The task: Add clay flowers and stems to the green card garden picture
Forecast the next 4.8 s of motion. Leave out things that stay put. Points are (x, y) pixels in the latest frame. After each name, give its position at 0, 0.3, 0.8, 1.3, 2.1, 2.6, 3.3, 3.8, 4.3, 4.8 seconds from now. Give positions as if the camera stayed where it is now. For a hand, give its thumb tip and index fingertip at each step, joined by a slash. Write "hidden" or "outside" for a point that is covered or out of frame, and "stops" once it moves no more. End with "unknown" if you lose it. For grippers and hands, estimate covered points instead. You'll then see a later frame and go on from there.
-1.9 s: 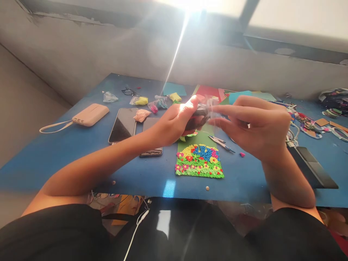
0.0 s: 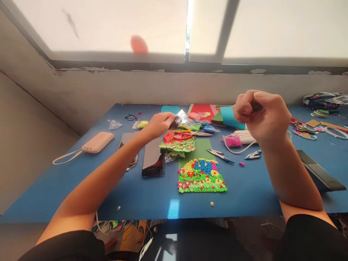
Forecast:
clear plastic bag of brown clay: (179, 120) (172, 132) (166, 135) (159, 138) stops
long brown clay piece: (256, 106) hidden hidden hidden hidden (222, 139) (205, 149) (204, 153) (202, 149) (201, 150)
left hand: (176, 119)/(169, 126) (170, 130)/(164, 135) (203, 152)/(219, 138) (204, 125)/(232, 121) (208, 140)/(203, 156) (190, 157)/(192, 164) (188, 173)/(183, 180) (188, 178)/(186, 179) (189, 180)/(187, 181) (189, 181)/(186, 182)
right hand: (247, 95)/(250, 115) (223, 99)/(220, 109) (162, 176)/(157, 133) (166, 158)/(167, 116) (201, 155)/(200, 147) (221, 138)/(219, 148) (206, 150)/(201, 154) (202, 155)/(201, 155) (201, 148)/(200, 149) (199, 150)/(202, 152)

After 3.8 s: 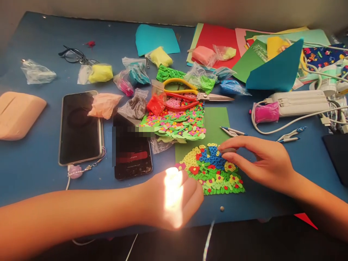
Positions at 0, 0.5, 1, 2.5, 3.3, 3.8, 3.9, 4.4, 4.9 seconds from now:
blue and silver drawing compass: (233, 133) (233, 133) (233, 133) (233, 133) (233, 133) (233, 133) (233, 133) (239, 121) (241, 123)
left hand: (195, 194)/(190, 194) (196, 200)/(191, 195) (196, 200)/(190, 198) (199, 207)/(202, 195) (203, 236)/(190, 227) (204, 239)/(189, 232) (204, 241)/(190, 233) (201, 251)/(188, 242) (201, 259)/(189, 247)
right hand: (222, 154)/(220, 153) (227, 145)/(221, 143) (222, 151)/(224, 149) (248, 168)/(237, 159) (245, 178)/(239, 167) (252, 174)/(245, 165) (248, 176)/(240, 156) (241, 171)/(235, 147) (238, 167)/(226, 144)

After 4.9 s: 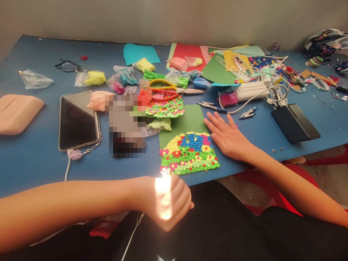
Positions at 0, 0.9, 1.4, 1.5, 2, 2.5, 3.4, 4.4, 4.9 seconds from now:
long brown clay piece: hidden (227, 134) (227, 132) (227, 132) (227, 130) (194, 126) (180, 130) (182, 125) hidden
left hand: (190, 202)/(179, 196) (186, 201)/(180, 193) (188, 200)/(179, 194) (188, 198)/(179, 193) (187, 196)/(179, 191) (187, 171)/(173, 174) (180, 148)/(175, 145) (184, 141)/(182, 131) (185, 143)/(183, 132)
right hand: (211, 134)/(201, 121) (251, 103)/(244, 87) (219, 144)/(214, 124) (219, 145)/(214, 124) (230, 132)/(234, 132) (195, 128)/(202, 136) (182, 127)/(189, 132) (188, 124)/(183, 123) (181, 127)/(182, 123)

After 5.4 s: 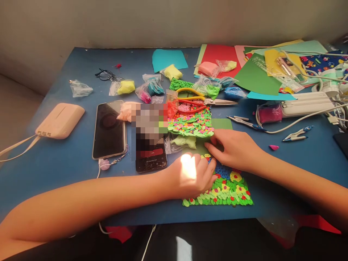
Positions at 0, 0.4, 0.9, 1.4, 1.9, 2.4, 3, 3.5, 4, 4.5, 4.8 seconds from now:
left hand: (216, 176)/(210, 161) (215, 178)/(209, 163) (213, 179)/(207, 162) (212, 180)/(206, 163) (215, 179)/(210, 162) (214, 180)/(203, 171) (214, 176)/(209, 159) (215, 175)/(211, 158) (214, 177)/(211, 163) (214, 179)/(207, 169) (215, 177)/(210, 164)
right hand: (206, 144)/(215, 146) (207, 142)/(214, 150) (206, 132)/(209, 137) (215, 145)/(234, 152) (209, 151)/(219, 154) (209, 151)/(215, 156) (218, 162)/(211, 154) (218, 158)/(211, 150) (223, 166)/(217, 164) (218, 166)/(214, 161) (221, 166)/(215, 161)

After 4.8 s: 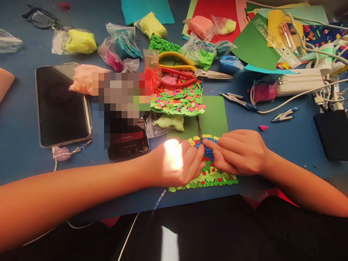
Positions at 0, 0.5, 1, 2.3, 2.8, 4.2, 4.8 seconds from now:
left hand: (204, 162)/(199, 148) (203, 160)/(200, 144) (200, 156)/(197, 137) (199, 151)/(194, 138) (199, 148)/(197, 135) (181, 125)/(188, 116) (182, 138)/(190, 126)
right hand: (211, 150)/(205, 145) (206, 147)/(202, 141) (206, 141)/(202, 139) (213, 133)/(210, 138) (211, 133)/(204, 131) (208, 132)/(198, 123) (207, 135)/(200, 128)

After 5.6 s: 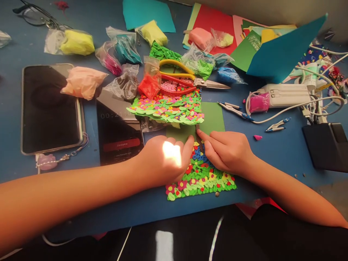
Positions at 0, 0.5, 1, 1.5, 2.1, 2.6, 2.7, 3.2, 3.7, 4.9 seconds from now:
long brown clay piece: (197, 133) (197, 135) (200, 133) (201, 136) (202, 139) stops
small brown clay bit: hidden hidden hidden hidden hidden (259, 221) (254, 211) (238, 173) (226, 146) (211, 123)
green card with clay flower garden: (200, 149) (200, 149) (200, 149) (200, 149) (200, 149) (200, 149) (200, 149) (200, 149) (202, 151) (196, 156)
left hand: (183, 154)/(189, 139) (182, 156)/(189, 140) (186, 152)/(190, 133) (213, 156)/(215, 141) (251, 224)/(257, 222) (254, 225)/(250, 236) (257, 227)/(254, 236) (215, 207)/(227, 217) (197, 168)/(202, 151) (205, 181)/(189, 190)
right hand: (206, 141)/(198, 133) (204, 138)/(196, 127) (210, 143)/(202, 135) (226, 197)/(235, 175) (257, 231)/(244, 222) (262, 242)/(248, 225) (262, 249)/(244, 226) (302, 182)/(278, 181) (231, 142)/(223, 145) (234, 128)/(234, 138)

